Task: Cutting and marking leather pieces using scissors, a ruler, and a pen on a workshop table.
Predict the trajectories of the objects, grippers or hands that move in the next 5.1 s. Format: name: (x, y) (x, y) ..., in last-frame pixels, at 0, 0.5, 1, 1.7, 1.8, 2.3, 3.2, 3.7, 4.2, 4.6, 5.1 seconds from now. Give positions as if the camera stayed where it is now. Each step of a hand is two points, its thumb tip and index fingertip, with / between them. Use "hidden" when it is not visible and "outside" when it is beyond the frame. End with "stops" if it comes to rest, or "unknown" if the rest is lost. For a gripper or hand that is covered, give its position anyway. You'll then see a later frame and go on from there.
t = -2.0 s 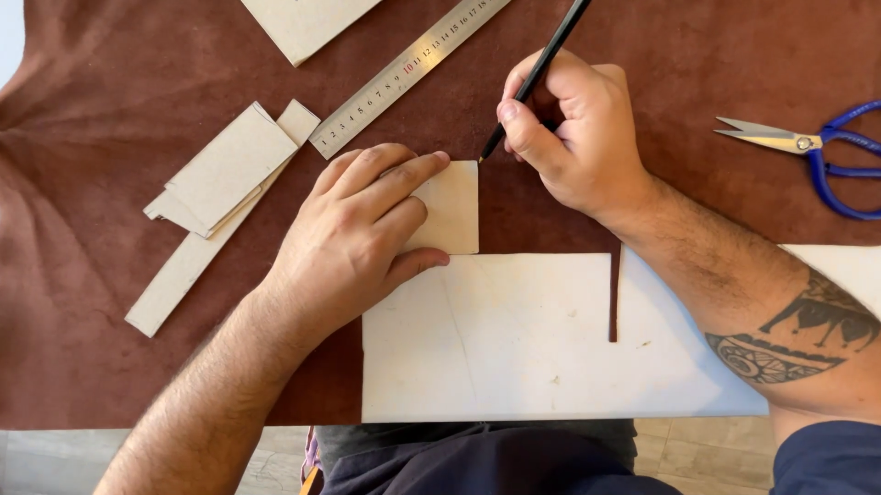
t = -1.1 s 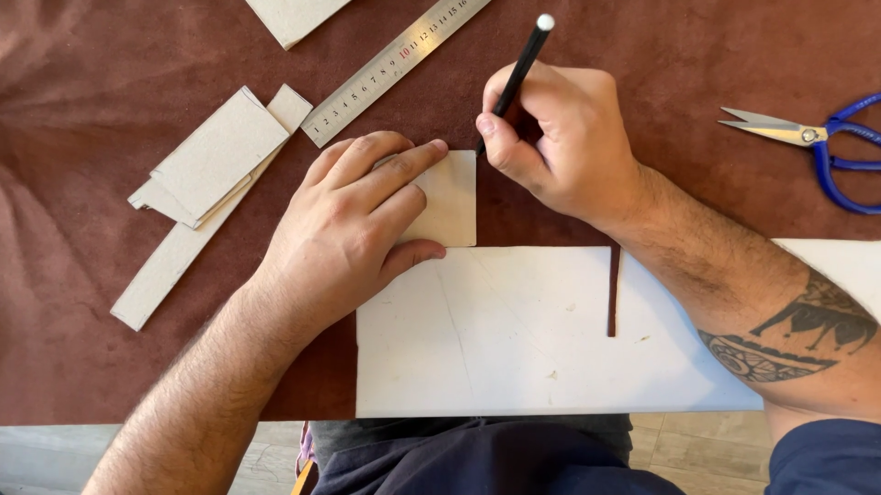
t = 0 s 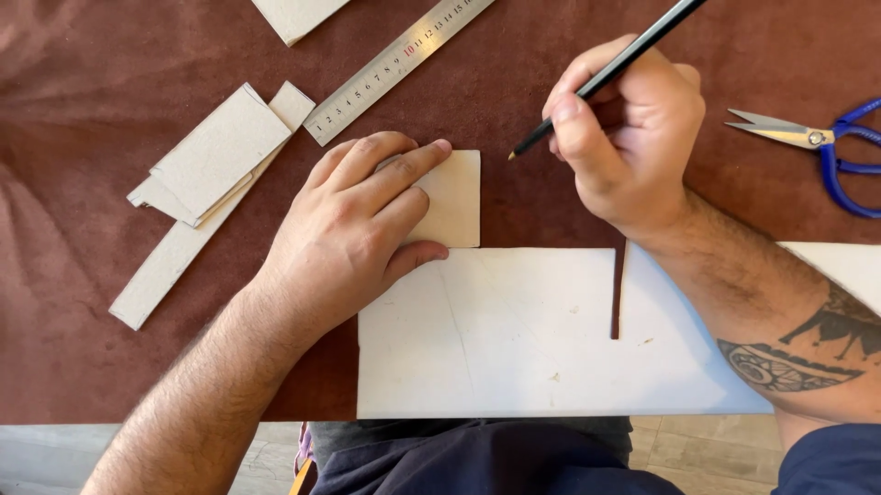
black pen: (610, 71) (546, 100) (544, 97) (543, 101) (542, 103) (529, 113) (387, 98) (393, 96) (390, 91) (388, 84) (361, 161)
left hand: (455, 245)/(399, 225) (454, 245)/(440, 194) (447, 230)/(434, 198) (455, 263)/(438, 200) (453, 265)/(438, 201) (468, 279)/(448, 195) (504, 328)/(469, 197) (509, 328)/(466, 194) (522, 327)/(466, 193) (544, 321)/(466, 200) (552, 317)/(485, 216)
right hand: (557, 88)/(555, 104) (507, 117)/(512, 123) (505, 116)/(510, 120) (503, 119)/(512, 123) (502, 119)/(511, 123) (487, 126)/(494, 129) (363, 120)/(378, 119) (370, 117)/(384, 119) (368, 108)/(382, 109) (367, 106)/(380, 105) (357, 195)/(362, 192)

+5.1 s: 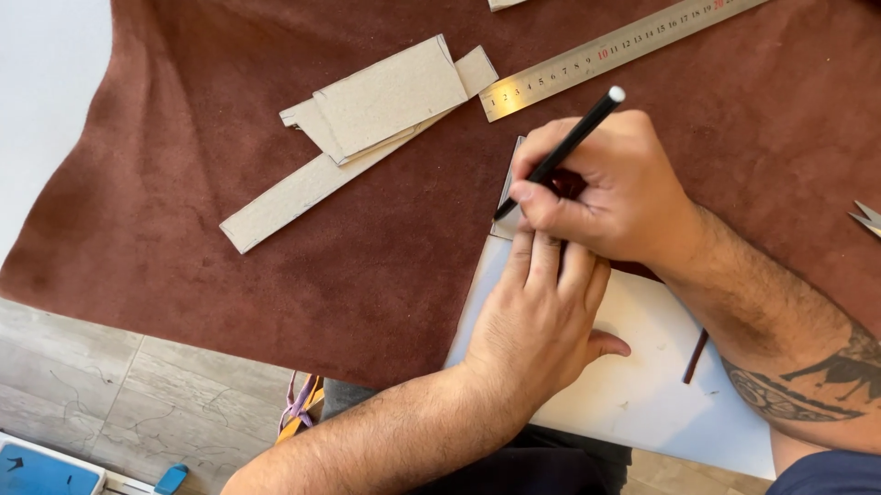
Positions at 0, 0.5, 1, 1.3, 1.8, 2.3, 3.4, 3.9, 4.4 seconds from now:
black pen: (559, 154) (794, 387) (823, 387) outside stops
blue-handled scissors: (869, 219) (869, 219) (869, 219) (869, 219) outside (707, 439) (615, 334) stops
small rectangular cardboard template: (548, 198) (548, 198) (574, 216) (648, 176) (715, 30) stops
large brown leather sheet: (471, 151) (471, 151) (471, 151) (471, 151) (471, 151) (471, 151) (609, 174) stops
left hand: (626, 347)/(596, 234) (625, 325)/(607, 204) (526, 255)/(604, 153) (580, 152)/(569, 153) (578, 164)/(587, 121) (589, 238)/(548, 270) (624, 267)/(574, 288) (631, 268)/(574, 289) (631, 269)/(583, 283)
right hand: (516, 183)/(519, 181) (664, 340)/(661, 302) (785, 398)/(822, 395) outside outside outside/(626, 436) (608, 336)/(563, 362) stops

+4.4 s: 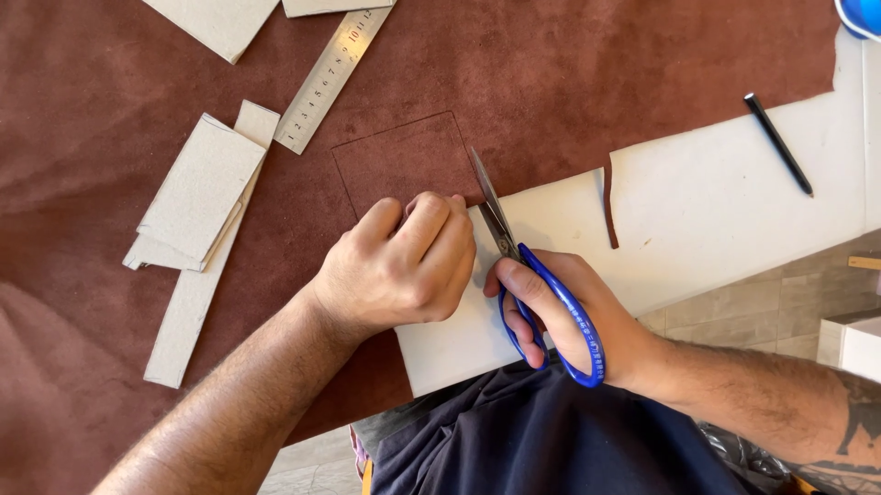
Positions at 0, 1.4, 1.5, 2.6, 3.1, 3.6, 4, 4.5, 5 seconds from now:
blue-handled scissors: (512, 253) (510, 241) (509, 240) (509, 228) (502, 219) (501, 212) (500, 213) (512, 219) (599, 143)
left hand: (466, 207)/(445, 239) (461, 204)/(449, 222) (461, 204)/(449, 222) (460, 205)/(446, 231) (461, 207)/(448, 235) (460, 206)/(448, 236) (457, 205)/(444, 238) (458, 206)/(443, 241) (442, 189)/(437, 229)
right hand: (501, 263)/(490, 305) (496, 253)/(490, 291) (497, 251)/(489, 290) (490, 234)/(485, 278) (485, 223)/(486, 271) (483, 216)/(484, 264) (482, 217)/(485, 264) (495, 225)/(498, 273) (584, 191)/(577, 177)

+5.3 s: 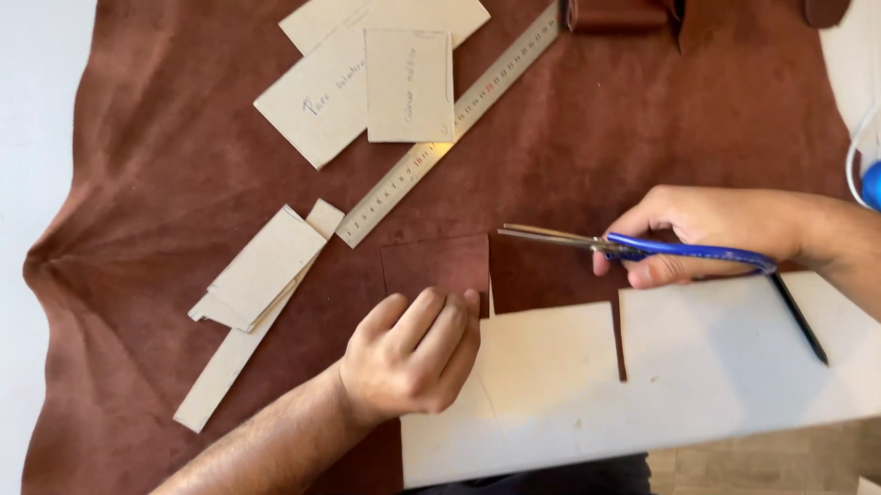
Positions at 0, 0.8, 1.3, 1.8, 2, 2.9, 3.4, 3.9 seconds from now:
blue-handled scissors: (613, 246) (569, 235) (563, 231) (570, 232) (572, 234) (580, 236) (557, 237) (563, 237)
left hand: (471, 288)/(454, 328) (488, 290)/(473, 319) (490, 292)/(472, 322) (494, 300)/(477, 315) (496, 304)/(477, 320) stops
right hand: (626, 287)/(605, 286) (578, 267)/(620, 264) (570, 264)/(630, 241) (575, 269)/(633, 234) (578, 268)/(634, 235) (587, 270)/(635, 233) (563, 273)/(619, 234) (567, 269)/(621, 227)

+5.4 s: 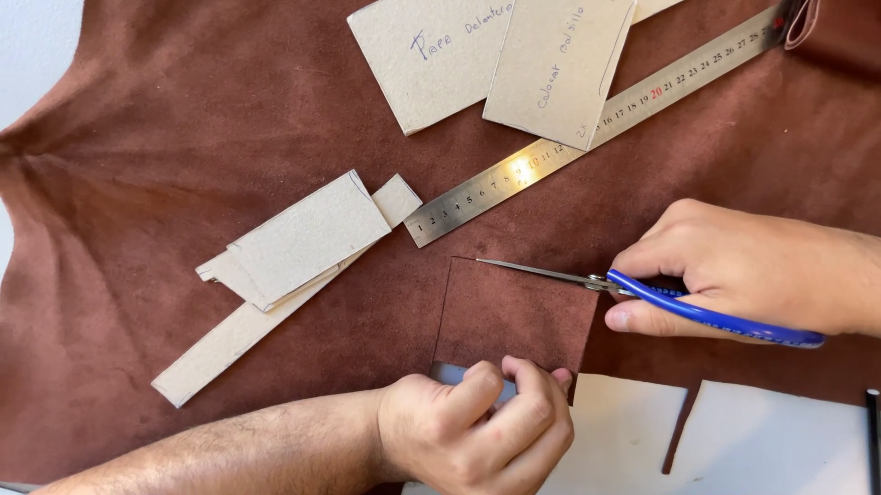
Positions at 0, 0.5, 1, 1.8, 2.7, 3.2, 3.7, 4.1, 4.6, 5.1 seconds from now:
blue-handled scissors: (611, 283) (597, 279) (593, 277) (593, 276) outside outside (449, 464) (424, 465) (414, 457) (414, 452)
large brown leather sheet: (496, 237) (491, 237) (486, 237) (486, 237) (476, 226) (480, 213) (439, 248) (425, 261) (417, 263) (413, 261)
left hand: (568, 380)/(543, 380) (567, 386)/(546, 382) (562, 394)/(547, 383) (564, 395)/(548, 383) (427, 411)/(350, 420) (376, 365)/(373, 393) (400, 419)/(367, 426) (387, 440)/(373, 449) (388, 431)/(375, 442) (385, 429)/(374, 440)
right hand: (601, 321)/(684, 304) (588, 321)/(675, 298) (585, 319)/(675, 292) (583, 310)/(671, 287) outside outside (433, 476)/(397, 489) (404, 464)/outside (397, 451)/outside (396, 450)/outside

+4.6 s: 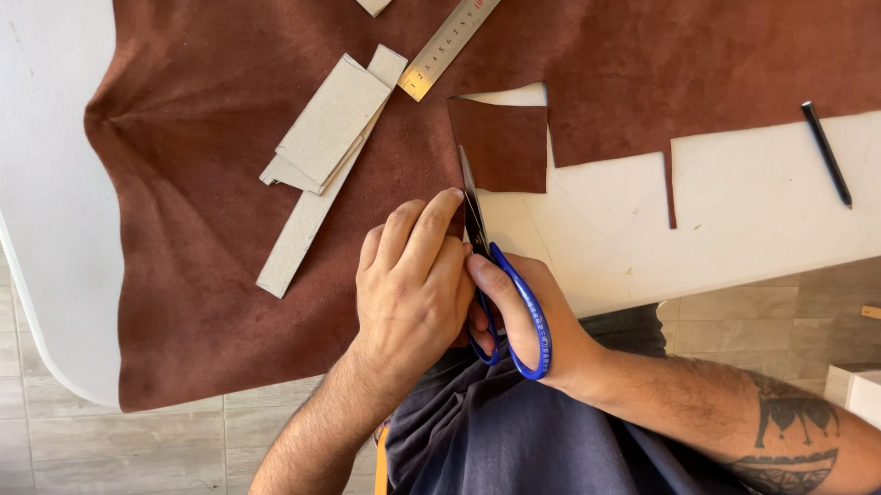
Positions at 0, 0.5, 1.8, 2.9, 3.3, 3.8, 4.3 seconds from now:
blue-handled scissors: (486, 257) (484, 256) (484, 253) (479, 222) (479, 224) (483, 226) (478, 202)
right hand: (472, 254)/(479, 320) (471, 255)/(477, 320) (467, 252)/(483, 319) (468, 224)/(475, 281) (466, 223)/(479, 286) (465, 226)/(481, 284) (465, 203)/(476, 263)

